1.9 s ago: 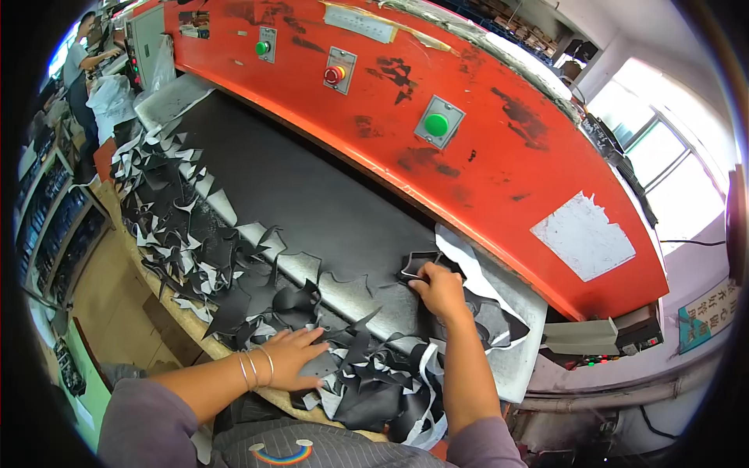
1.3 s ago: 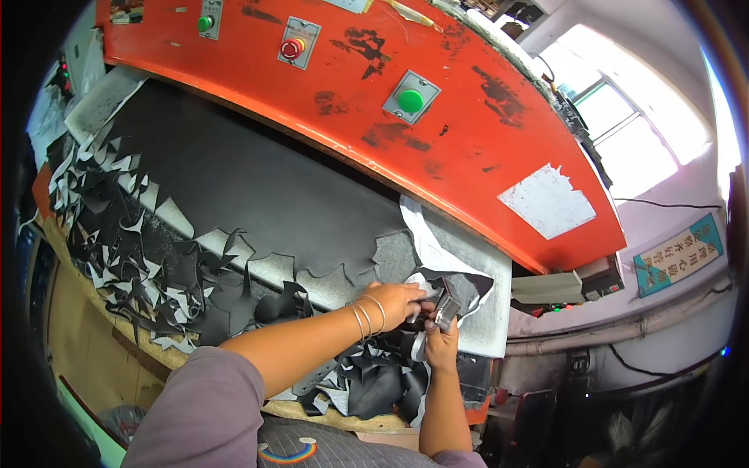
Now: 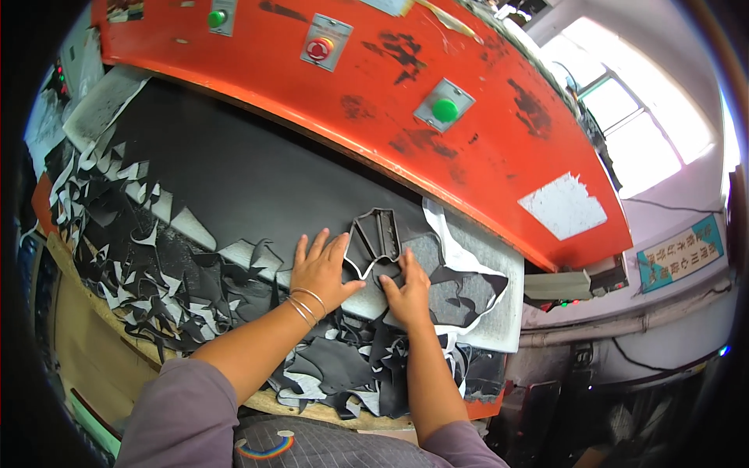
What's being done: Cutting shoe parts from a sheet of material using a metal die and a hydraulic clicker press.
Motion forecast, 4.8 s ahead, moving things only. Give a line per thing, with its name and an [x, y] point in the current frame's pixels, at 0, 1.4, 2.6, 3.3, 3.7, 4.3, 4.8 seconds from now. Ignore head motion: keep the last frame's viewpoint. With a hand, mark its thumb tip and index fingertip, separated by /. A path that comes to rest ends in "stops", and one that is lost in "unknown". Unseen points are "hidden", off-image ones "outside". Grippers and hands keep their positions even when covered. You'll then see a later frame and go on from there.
metal cutting die: [373, 241] [383, 247] hidden [379, 279] [372, 252] [408, 278] [331, 233]
left hand: [360, 285]/[342, 234] [360, 287]/[350, 237] [181, 225]/[157, 196] [315, 400]/[314, 402] [323, 303]/[329, 302] [395, 269]/[387, 284] [295, 312]/[293, 282]
right hand: [383, 280]/[406, 251] [401, 279]/[409, 265] [369, 354]/[389, 348] [332, 432]/[356, 412] [342, 288]/[377, 260] [405, 298]/[409, 277] [293, 249]/[333, 238]

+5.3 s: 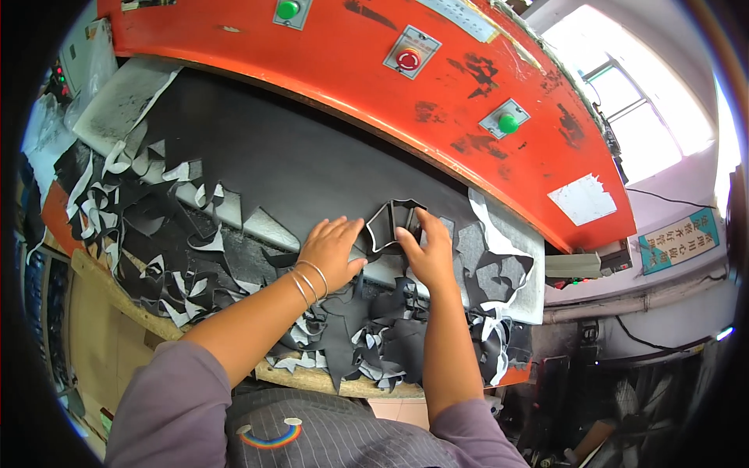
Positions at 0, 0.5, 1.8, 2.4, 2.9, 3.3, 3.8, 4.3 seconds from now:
sliding press table covered with black sheet material: [298, 243] [298, 243] [298, 243] [298, 243] [298, 243] [298, 243] [298, 243] [323, 284]
left hand: [365, 262]/[363, 224] [384, 255]/[379, 211] [384, 256]/[386, 211] [377, 243]/[384, 208] [371, 238]/[385, 210] [346, 213]/[352, 194] [162, 67]/[168, 96] [390, 367]/[382, 372]
right hand: [400, 236]/[422, 215] [417, 265]/[434, 237] [433, 268]/[452, 235] [437, 265]/[459, 234] [430, 268]/[453, 235] [461, 256]/[483, 230] [542, 233]/[545, 243] [390, 411]/[397, 387]

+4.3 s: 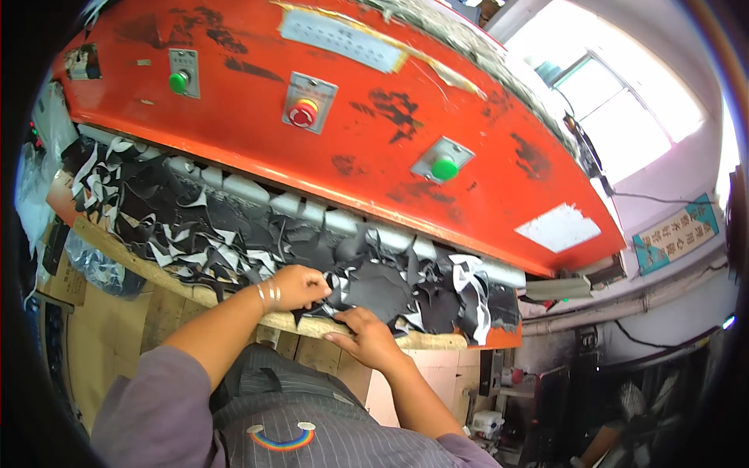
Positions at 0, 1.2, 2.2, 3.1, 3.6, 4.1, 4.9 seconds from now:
metal cutting die: hidden [371, 209] [303, 161] [306, 157] [303, 162] [306, 162] [290, 160]
sliding press table covered with black sheet material: [298, 255] [284, 227] stops
left hand: [330, 293]/[326, 301] [363, 188]/[364, 199] [282, 191]/[276, 150] [283, 185]/[278, 151] [283, 192]/[276, 159] [284, 192]/[276, 154] [267, 194]/[266, 151]
right hand: [330, 337]/[340, 318] [364, 220]/[371, 211] [320, 192]/[339, 173] [320, 200]/[337, 169] [320, 205]/[338, 175] [328, 200]/[348, 171] [306, 167]/[303, 147]

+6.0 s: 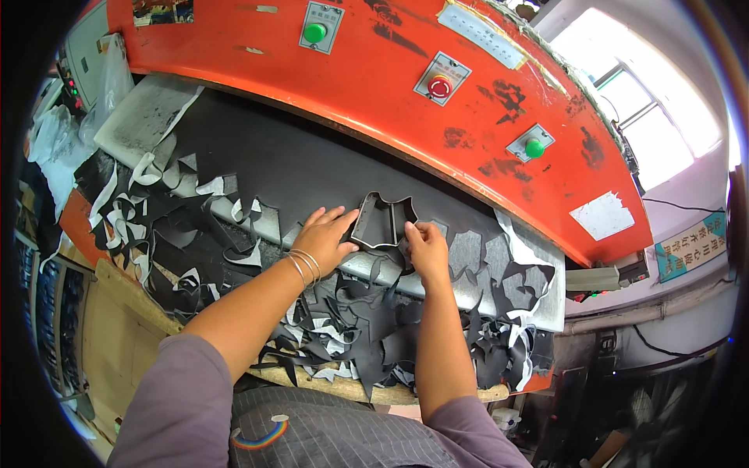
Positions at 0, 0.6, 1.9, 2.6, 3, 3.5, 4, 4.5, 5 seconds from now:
metal cutting die: [384, 222] [395, 219] [397, 220] hidden hidden hidden [358, 244] [378, 234] [391, 303]
sliding press table covered with black sheet material: [328, 257] [328, 257] [328, 257] [328, 257] [328, 257] [299, 276] [241, 265] stops
left hand: [356, 248]/[356, 211] [361, 243]/[364, 209] [353, 245]/[361, 210] [326, 132]/[329, 131] [299, 218]/[282, 229] [278, 322]/[267, 316] [260, 323]/[259, 313] [249, 322]/[258, 295] [371, 270]/[374, 224]
right hand: [408, 230]/[412, 232] [414, 250]/[437, 217] [415, 253]/[442, 220] [584, 185]/[612, 180] [566, 257]/[594, 247] [299, 374]/[325, 352] [309, 339]/[328, 330] [356, 241]/[404, 235] [395, 302]/[396, 291]

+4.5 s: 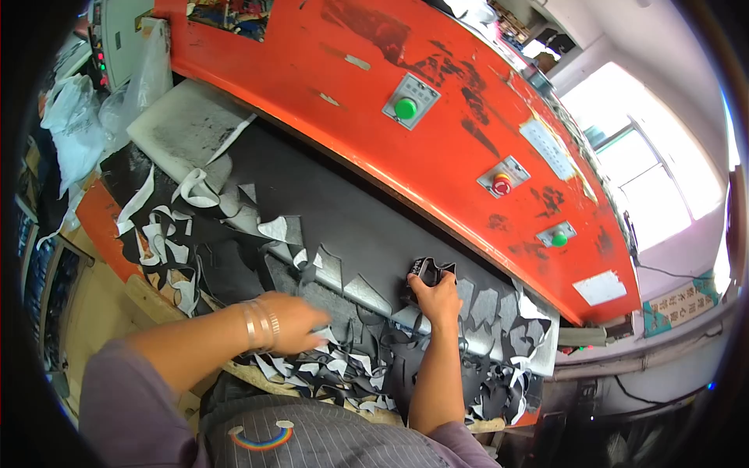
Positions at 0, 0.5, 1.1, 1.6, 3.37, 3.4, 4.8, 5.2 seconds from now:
metal cutting die: [429, 274] [439, 333] [393, 260] [389, 254] [384, 269] [385, 267] [381, 258] [384, 255]
left hand: [325, 347]/[326, 322] [424, 304]/[427, 265] [372, 364]/[370, 344] [351, 281]/[355, 250] [346, 255]/[351, 210] [345, 256]/[351, 212] [345, 270]/[359, 231] [347, 273]/[352, 231]
right hand: [413, 278]/[447, 276] [445, 331]/[440, 323] [380, 257]/[409, 255] [398, 265]/[424, 248] [385, 263]/[377, 261] [387, 263]/[380, 260] [376, 293]/[424, 259] [383, 288]/[423, 253]

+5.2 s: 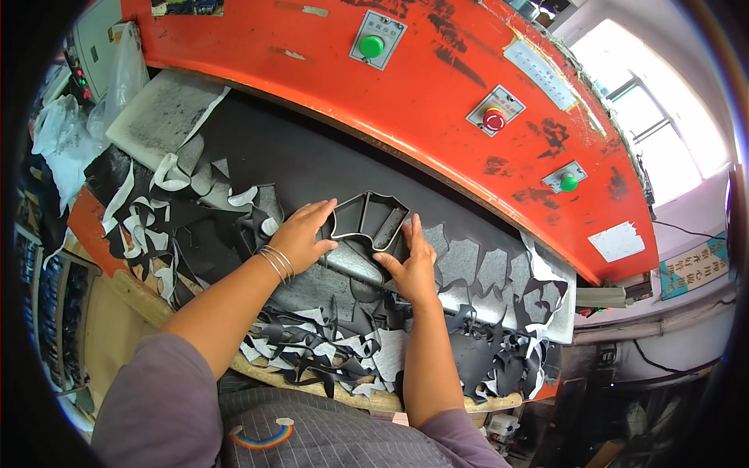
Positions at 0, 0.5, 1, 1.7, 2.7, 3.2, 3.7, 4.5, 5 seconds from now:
metal cutting die: [370, 221] [368, 223] [362, 213] [365, 217] [366, 235] [366, 235] [366, 235] [366, 235] [356, 229]
sliding press table covered with black sheet material: [339, 260] [339, 260] [339, 260] [339, 260] [339, 260] [339, 260] [339, 260] [276, 289] [269, 249]
left hand: [330, 245]/[332, 198] [329, 243]/[334, 200] [326, 235]/[333, 191] [327, 237]/[332, 194] [298, 236]/[292, 203] [307, 167]/[299, 180] [230, 294]/[218, 300] [218, 336]/[210, 333] [263, 288]/[274, 255]
right hand: [374, 259]/[417, 216] [370, 263]/[416, 221] [371, 256]/[420, 209] [372, 256]/[420, 211] [545, 250]/[571, 234] [629, 264]/[647, 266] [639, 284]/[651, 276] [396, 252]/[406, 237] [349, 224]/[368, 225]

